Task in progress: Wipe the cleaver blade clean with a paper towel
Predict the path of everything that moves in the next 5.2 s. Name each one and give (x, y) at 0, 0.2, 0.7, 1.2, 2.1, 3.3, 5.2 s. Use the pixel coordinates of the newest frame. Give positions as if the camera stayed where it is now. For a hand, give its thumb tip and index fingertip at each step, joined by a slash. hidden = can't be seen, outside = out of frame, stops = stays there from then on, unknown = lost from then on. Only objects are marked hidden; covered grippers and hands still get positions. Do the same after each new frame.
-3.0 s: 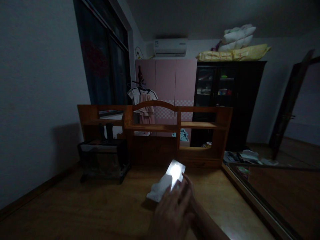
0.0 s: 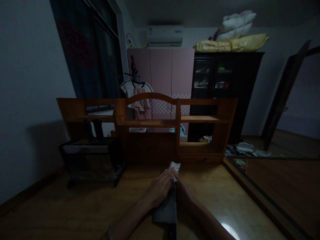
steel cleaver with black handle: hidden (167, 207) (168, 202) (169, 199) (169, 198) (171, 195) hidden
white paper towel: (174, 169) (171, 171) (164, 170) (165, 173) (163, 177) (166, 180) (178, 195)
left hand: (172, 181)/(177, 171) (170, 180)/(175, 173) (165, 174)/(168, 172) (167, 177)/(170, 175) (159, 173)/(166, 177) (163, 175)/(171, 176) (173, 195)/(182, 198)

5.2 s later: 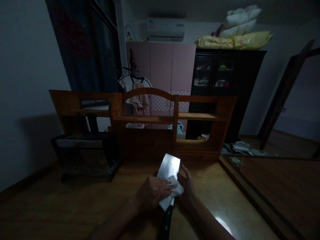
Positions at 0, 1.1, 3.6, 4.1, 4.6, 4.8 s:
steel cleaver with black handle: hidden (169, 182) hidden (167, 191) (167, 191) (170, 190)
white paper towel: (171, 191) (173, 199) (172, 173) (170, 162) (178, 164) (173, 161)
left hand: (166, 191)/(176, 194) (168, 192)/(174, 204) (172, 186)/(177, 174) (178, 169)/(175, 160) (184, 171)/(181, 161) (178, 168)/(175, 158)

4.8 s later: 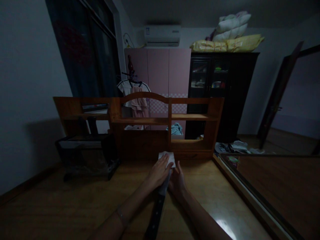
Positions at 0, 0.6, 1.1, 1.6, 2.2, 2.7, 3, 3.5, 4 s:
white paper towel: (167, 159) (163, 164) (162, 174) (159, 171) (166, 173) (158, 170) (168, 176) (165, 172) (164, 172)
left hand: (172, 165)/(170, 157) (166, 171)/(167, 162) (162, 175)/(167, 170) (160, 175)/(165, 168) (165, 184)/(171, 174) (160, 176)/(164, 167) (167, 186)/(172, 174) (164, 184)/(168, 172) (161, 182)/(166, 170)
right hand: (175, 161)/(168, 159) (175, 161)/(167, 159) (175, 162)/(166, 162) (174, 162)/(166, 163) (174, 162)/(166, 163) stops

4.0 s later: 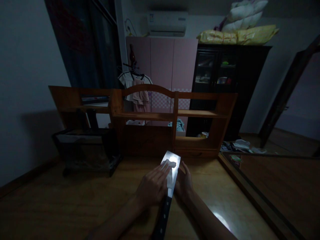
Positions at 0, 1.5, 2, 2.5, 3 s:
white paper towel: (169, 171) (173, 183) (162, 172) (170, 187) (159, 186)
left hand: (166, 182)/(172, 169) (171, 190)/(180, 185) (161, 177)/(171, 171) (169, 190)/(178, 183) (162, 180)/(169, 179)
right hand: (180, 163)/(174, 163) (181, 164)/(176, 169) (179, 165)/(174, 164) stops

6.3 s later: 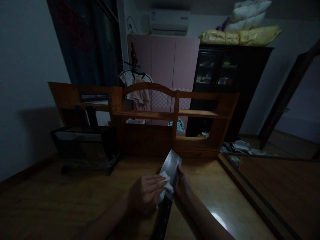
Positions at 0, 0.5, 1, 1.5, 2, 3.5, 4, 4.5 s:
steel cleaver with black handle: hidden (170, 183) (170, 185) (168, 185) (161, 191) (166, 179) (162, 179) (162, 179)
white paper towel: (166, 186) (164, 182) (163, 184) (161, 177) (165, 167) (153, 158) (155, 160) (157, 161)
left hand: (159, 193)/(169, 190) (157, 187)/(168, 185) (158, 184)/(168, 183) (162, 176)/(170, 171) (163, 176)/(170, 166) (148, 159)/(156, 156) (161, 171)/(171, 176) (154, 165)/(167, 169)

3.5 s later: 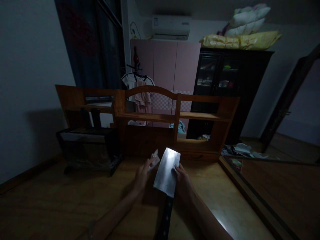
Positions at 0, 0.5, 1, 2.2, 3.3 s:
steel cleaver with black handle: (167, 181) (163, 181) (164, 181) (160, 197) hidden
white paper towel: (154, 160) (156, 161) (158, 163) (167, 166) (169, 181)
left hand: (149, 161)/(157, 158) (162, 172)/(172, 178) (156, 166)/(168, 171) (166, 176)/(173, 167) (169, 184)/(176, 177)
right hand: (174, 165)/(173, 160) (171, 165)/(171, 158) (171, 165)/(170, 159) (169, 172)/(167, 168) unknown

